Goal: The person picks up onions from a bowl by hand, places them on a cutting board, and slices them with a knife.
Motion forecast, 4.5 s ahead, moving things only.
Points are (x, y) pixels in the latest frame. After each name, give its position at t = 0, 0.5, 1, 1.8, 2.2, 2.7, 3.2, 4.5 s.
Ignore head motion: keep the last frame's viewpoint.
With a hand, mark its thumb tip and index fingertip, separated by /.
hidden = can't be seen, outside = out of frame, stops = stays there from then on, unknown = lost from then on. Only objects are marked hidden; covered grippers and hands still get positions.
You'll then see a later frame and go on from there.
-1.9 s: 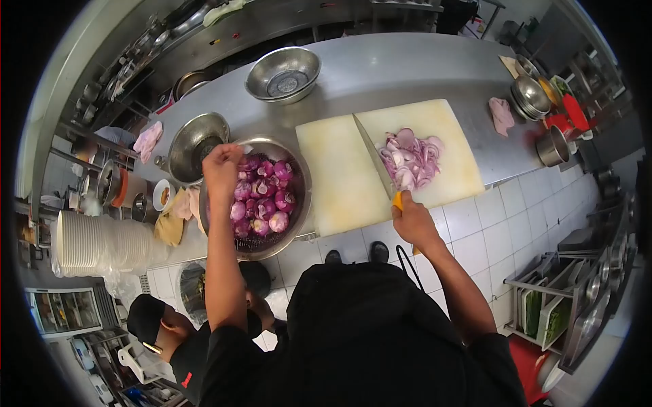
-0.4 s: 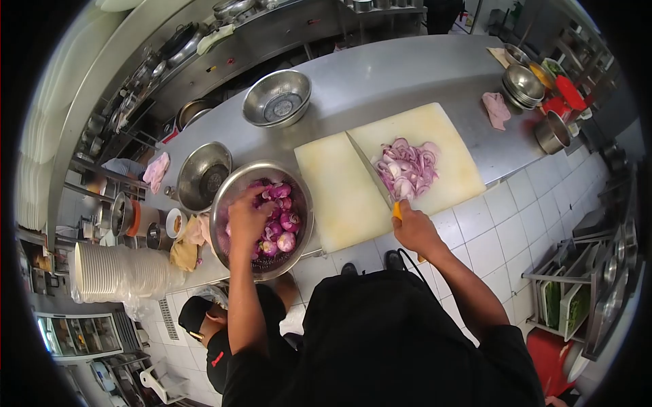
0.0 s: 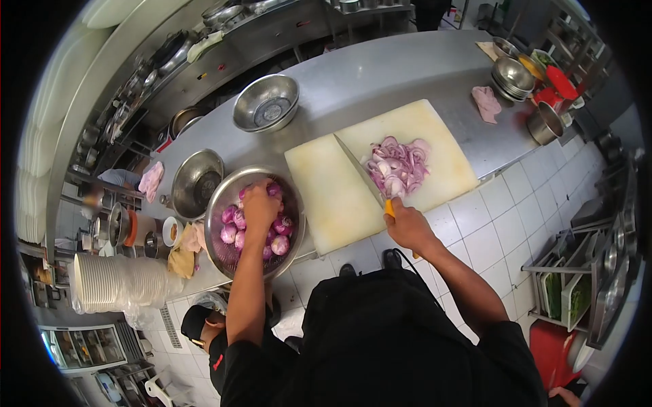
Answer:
chef's knife with orange handle: (370, 183) (359, 178) (355, 191) (352, 188) (380, 173) (371, 188) (371, 186) (358, 182)
small peeled red onion: (265, 190) (352, 194) (348, 194) (344, 197) (362, 185) (353, 205) (351, 202) (354, 197)
left hand: (280, 196)/(272, 182) (355, 209)/(352, 189) (349, 200)/(342, 191) (349, 203)/(340, 188) (348, 192)/(342, 173) (357, 212)/(356, 202) (356, 213)/(353, 199) (354, 196)/(351, 191)
right hand: (387, 217)/(394, 204) (379, 215)/(387, 203) (374, 222)/(382, 211) (366, 212)/(372, 202) (390, 206)/(398, 201) (387, 219)/(396, 213) (387, 217)/(396, 211) (370, 212)/(378, 204)

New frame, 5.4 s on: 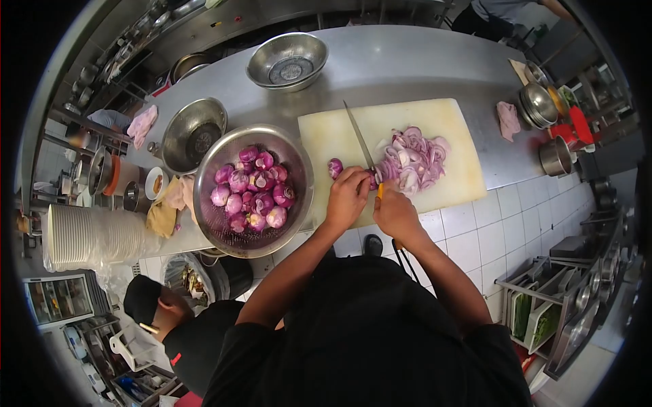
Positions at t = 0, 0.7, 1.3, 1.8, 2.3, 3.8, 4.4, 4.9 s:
chef's knife with orange handle: (371, 166) (374, 168) (385, 172) (380, 175) (376, 171) (380, 176) stops
right hand: (380, 197)/(388, 187) (381, 199)/(389, 191) (394, 206)/(401, 192) (388, 210)/(396, 199) (384, 205)/(391, 197) (390, 210)/(394, 206) stops

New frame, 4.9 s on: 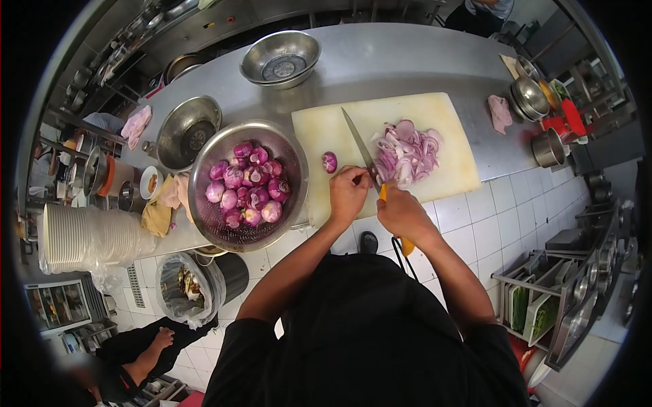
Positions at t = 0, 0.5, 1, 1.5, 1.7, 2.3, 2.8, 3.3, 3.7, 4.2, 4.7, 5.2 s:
chef's knife with orange handle: (373, 171) (370, 163) (362, 170) (370, 165) (369, 170) (359, 161) (359, 161) (360, 162) (357, 163) (373, 161) (371, 174) (369, 164)
small red onion half: (329, 162) (329, 162) (329, 161) (352, 174) (354, 174) (355, 175) stops
left hand: (365, 175)/(366, 171) (369, 175)/(368, 171) (342, 170)/(340, 153) (355, 179)/(353, 165) (356, 178)/(352, 168) (356, 179)/(354, 168) (355, 177)/(352, 167) (357, 177)/(352, 168) (355, 177)/(352, 167) (354, 175)/(354, 166) (355, 174)/(355, 172) (355, 172)/(355, 172)
right hand: (382, 201)/(389, 194) (378, 199)/(384, 195) (372, 198)/(380, 191) (379, 192)/(388, 184) (377, 197)/(386, 189) (365, 186)/(373, 173) (368, 191)/(374, 179) (369, 187)/(376, 174) (365, 193)/(372, 182) (385, 190)/(391, 178) (381, 204)/(388, 193) (379, 194)/(386, 185)

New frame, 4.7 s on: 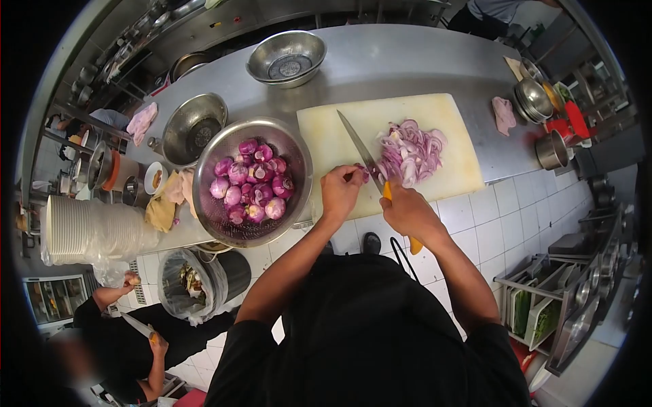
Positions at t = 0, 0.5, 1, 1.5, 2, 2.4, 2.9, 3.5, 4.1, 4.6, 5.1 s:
chef's knife with orange handle: (375, 172) (373, 163) (369, 160) (371, 160) (371, 162) (364, 160) (365, 164) (363, 160) (365, 162) stops
right hand: (384, 202)/(392, 191) (383, 192)/(389, 184) (379, 187)/(386, 177) (380, 194)/(388, 185) (381, 193)/(387, 183) (373, 191)/(379, 180) (373, 198)/(381, 187) (371, 190)/(379, 180) (374, 198)/(381, 186) stops

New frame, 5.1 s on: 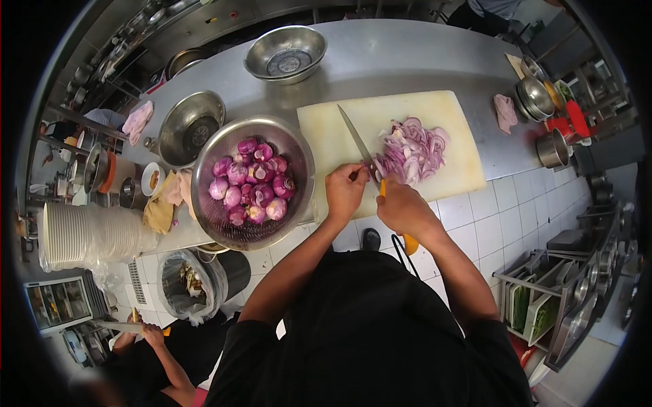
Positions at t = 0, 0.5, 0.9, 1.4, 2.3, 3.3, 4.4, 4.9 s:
chef's knife with orange handle: (371, 165) (365, 159) (380, 149) (390, 166) (393, 160) (376, 159) (403, 150) (411, 169)
large peeled red onion: (284, 187) (284, 187) (284, 187) (274, 170) (374, 164) (364, 158) (379, 151) (367, 164)
left hand: (363, 169)/(362, 167) (365, 170)/(363, 167) (371, 174)/(362, 166) (286, 198)/(291, 177) (373, 175)/(377, 153) (363, 167)/(358, 154) (358, 156)/(356, 136) (371, 173)/(374, 164)
right hand: (382, 197)/(389, 188) (372, 189)/(379, 179) (390, 182)/(397, 175) (399, 194)/(407, 183) (401, 189)/(409, 178) (390, 190)/(399, 180) (410, 185)/(419, 180) (418, 203)/(424, 196)

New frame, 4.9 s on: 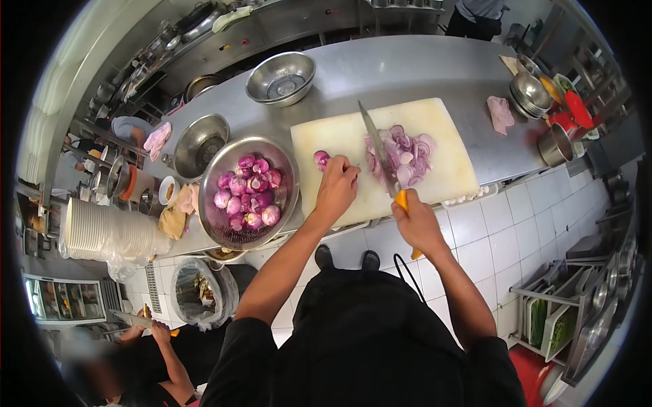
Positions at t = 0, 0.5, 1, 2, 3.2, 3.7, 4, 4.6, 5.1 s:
chef's knife with orange handle: (388, 173) (375, 179) (365, 176) (356, 162) (355, 168) (371, 166) (369, 168) (357, 169) (357, 166)
left hand: (355, 181)/(357, 172) (353, 191)/(351, 174) (354, 182)/(351, 173) (349, 180)/(348, 174) (349, 179)/(347, 174) (350, 176)/(354, 170) (345, 180)/(345, 179) stops
right hand: (396, 206)/(405, 200) (387, 206)/(394, 198) (375, 200)/(384, 196) (363, 191)/(369, 184) (362, 193)/(371, 188) (380, 191)/(388, 186) (379, 192)/(387, 185) (367, 201)/(374, 191) (367, 193)/(373, 186)

